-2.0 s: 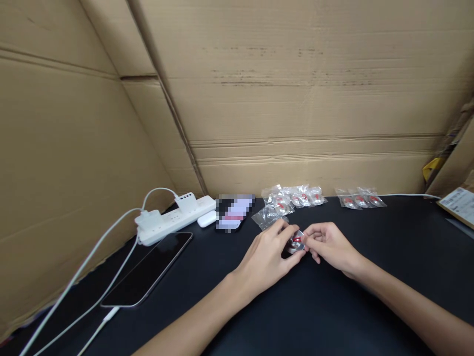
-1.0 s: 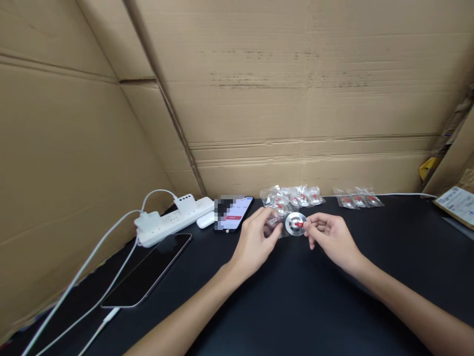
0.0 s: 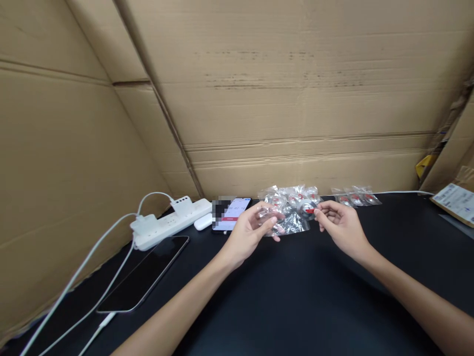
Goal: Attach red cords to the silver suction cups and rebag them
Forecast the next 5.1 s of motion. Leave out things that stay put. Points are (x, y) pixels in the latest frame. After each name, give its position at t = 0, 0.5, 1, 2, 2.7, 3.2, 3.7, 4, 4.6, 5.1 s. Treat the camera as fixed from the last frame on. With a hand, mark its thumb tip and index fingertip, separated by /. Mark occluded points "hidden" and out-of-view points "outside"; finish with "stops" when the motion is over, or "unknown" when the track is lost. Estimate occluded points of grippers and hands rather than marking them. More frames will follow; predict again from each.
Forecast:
silver suction cup with red cord: (307, 209) (302, 214) (299, 220) (291, 225) (290, 241) (293, 244) (294, 253) (297, 258) (296, 260) (288, 243)
clear plastic bag: (287, 222) (286, 223) (288, 224) (289, 229) (290, 237) (293, 240) (293, 248) (295, 253) (294, 255) (286, 240)
left hand: (281, 218)/(278, 215) (278, 217)/(279, 209) (281, 221)/(284, 212) (293, 230)/(291, 218) (289, 226)/(289, 226) (284, 225)/(287, 216) (293, 232)/(291, 233) (293, 238)/(288, 251) (287, 242)/(282, 257) (288, 228)/(290, 228)
right hand: (315, 212)/(315, 214) (312, 217)/(310, 219) (309, 222)/(306, 223) (306, 222)/(302, 219) (301, 230)/(301, 215) (309, 226)/(300, 229) (298, 236)/(299, 226) (298, 239)/(298, 244) (305, 237)/(305, 242) (295, 246)/(294, 239)

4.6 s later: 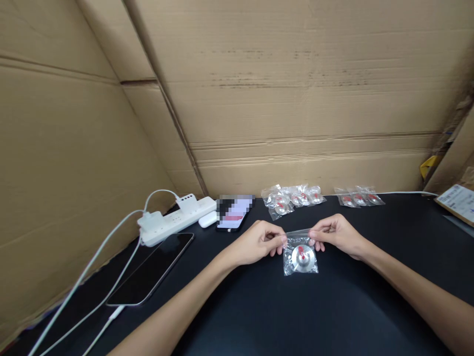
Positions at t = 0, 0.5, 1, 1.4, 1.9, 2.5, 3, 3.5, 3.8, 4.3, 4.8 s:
silver suction cup with red cord: (302, 257) (295, 240) (359, 190) (383, 195) stops
clear plastic bag: (300, 252) (293, 237) (357, 187) (381, 192) stops
clear plastic bag: (277, 202) (277, 202) (277, 202) (277, 202) (277, 202) (277, 202) (279, 203) (293, 230) (296, 224) (297, 224) (300, 228)
silver suction cup with red cord: (281, 206) (281, 206) (281, 206) (281, 206) (281, 206) (281, 206) (280, 207) (291, 233) (290, 226) (291, 222) (295, 228)
left hand: (291, 240)/(287, 255) (293, 226)/(295, 226) (288, 219)/(292, 225) (291, 225)/(294, 232) (291, 226)/(294, 233) (276, 221)/(275, 219) (277, 202)/(272, 205) (292, 221)/(295, 218) (288, 217)/(285, 208) (288, 218)/(285, 215) (293, 223)/(287, 223)
right hand: (310, 235)/(309, 241) (300, 244)/(298, 237) (361, 189)/(361, 190) (384, 193)/(388, 196) (385, 196)/(389, 200) (318, 219)/(312, 216) (306, 232)/(299, 232) (306, 227)/(304, 217) (307, 223)/(310, 228) (306, 226)/(299, 222) (301, 232)/(297, 234)

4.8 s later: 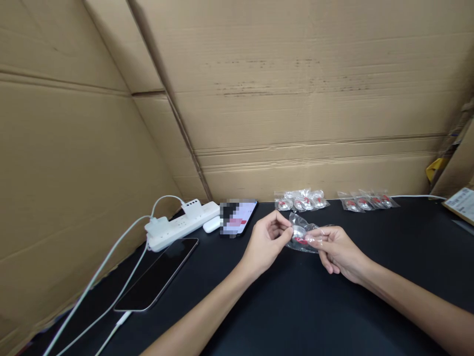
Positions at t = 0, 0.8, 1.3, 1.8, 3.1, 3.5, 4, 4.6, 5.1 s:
clear plastic bag: (304, 234) (271, 224) stops
silver suction cup with red cord: (299, 234) (311, 228) (304, 246) (303, 244) (305, 239) (302, 245) stops
silver suction cup: hidden (311, 228) (304, 246) (304, 244) (309, 239) (320, 235) (319, 235) (318, 234) (319, 239)
red cord: (302, 240) (319, 225) (308, 239) (306, 241) hidden (321, 223) (322, 226) (323, 235) (320, 238)
left hand: (297, 229)/(291, 229) (260, 220)/(256, 228) (309, 258)/(314, 237) (313, 257)/(310, 238) (313, 245)/(313, 231) (312, 258)/(304, 240) (309, 258)/(308, 247) (314, 266)/(315, 245) (320, 279)/(324, 246)
right hand: (305, 239)/(302, 240) (318, 222)/(317, 226) (305, 234)/(307, 242) (305, 238)/(307, 244) (312, 245)/(307, 247) (323, 221)/(326, 223) (326, 228)/(321, 232) (323, 236)/(318, 240) (321, 231)/(320, 239)

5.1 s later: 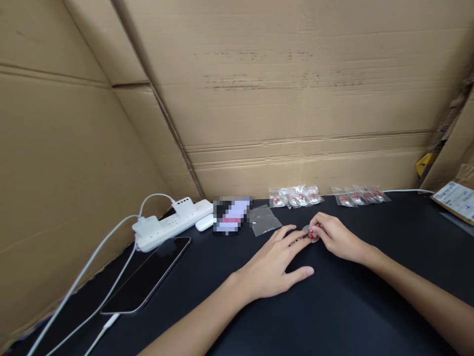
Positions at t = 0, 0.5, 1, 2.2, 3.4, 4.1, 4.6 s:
silver suction cup with red cord: (297, 240) (296, 238) (297, 241) (297, 231) (295, 233) (299, 234) (302, 230)
red cord: (313, 233) (316, 223) (315, 223) (307, 230) hidden hidden hidden
left hand: (312, 273)/(316, 240) (311, 266)/(316, 241) (296, 243)/(299, 234) (299, 230)/(302, 223) (301, 233)/(290, 232) (299, 235)/(285, 235) (296, 228)/(287, 230)
right hand: (314, 226)/(313, 233) (319, 217)/(319, 222) (319, 223)/(317, 225) (307, 230)/(300, 232) (299, 243)/(296, 230) (297, 251)/(294, 225) (299, 245)/(298, 221)

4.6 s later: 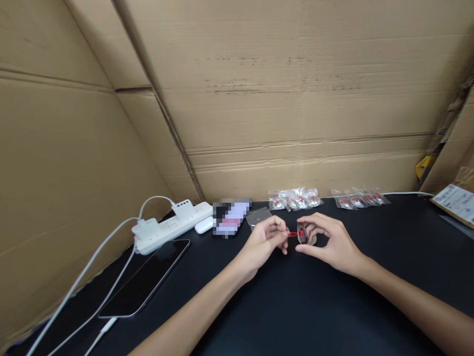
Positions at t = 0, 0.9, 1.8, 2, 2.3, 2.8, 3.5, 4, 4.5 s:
silver suction cup with red cord: (301, 233) (283, 243) (285, 246) (285, 246) (285, 246) (285, 246) hidden hidden hidden
silver suction cup: (309, 237) (309, 237) (302, 249) (294, 240) (291, 231) (294, 233) (300, 234) stops
red cord: hidden (319, 221) (300, 237) (301, 229) (308, 217) (299, 232) (308, 231) (306, 233) (308, 236)
left hand: (295, 231)/(287, 233) (287, 239)/(293, 234) (300, 249)/(299, 243) (292, 242)/(295, 242) (289, 230)/(285, 226) (300, 232)/(301, 230) (307, 241)/(306, 230) (301, 236)/(306, 230) (303, 237)/(305, 234)
right hand: (299, 248)/(297, 223) (320, 223)/(319, 222) (307, 237)/(302, 244) (308, 234)/(303, 237) (314, 221)/(310, 221) (306, 234)/(297, 235) (308, 233)/(305, 237) (307, 234)/(304, 240) (306, 236)/(302, 242)

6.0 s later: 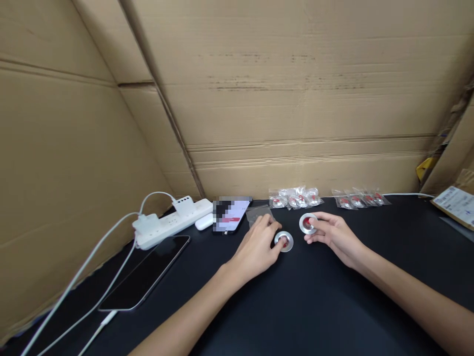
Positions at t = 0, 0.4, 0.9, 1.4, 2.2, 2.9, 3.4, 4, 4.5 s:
silver suction cup with red cord: (284, 241) (287, 241) (289, 229) (291, 230) (295, 231) (303, 243) (295, 241) (295, 245) (296, 248)
silver suction cup: (308, 223) (306, 220) (292, 230) (294, 230) (297, 232) (305, 243) (297, 241) (296, 244) (298, 247)
red cord: (308, 222) (307, 218) (301, 221) (301, 221) (301, 233) (299, 235) (297, 237) (296, 241) (297, 247)
left hand: (285, 236)/(286, 232) (289, 237)/(289, 238) (292, 222)/(289, 227) (292, 224)/(297, 219) (302, 237)/(298, 221) (299, 258)/(312, 236) (299, 247)/(303, 231) (299, 253)/(306, 238) (299, 255)/(306, 243)
right hand: (308, 218)/(306, 219) (310, 215)/(305, 216) (299, 239)/(293, 223) (299, 239)/(293, 224) (302, 226)/(307, 238) (292, 251)/(309, 247) (294, 235)/(301, 241) (299, 243)/(300, 247) (303, 253)/(304, 252)

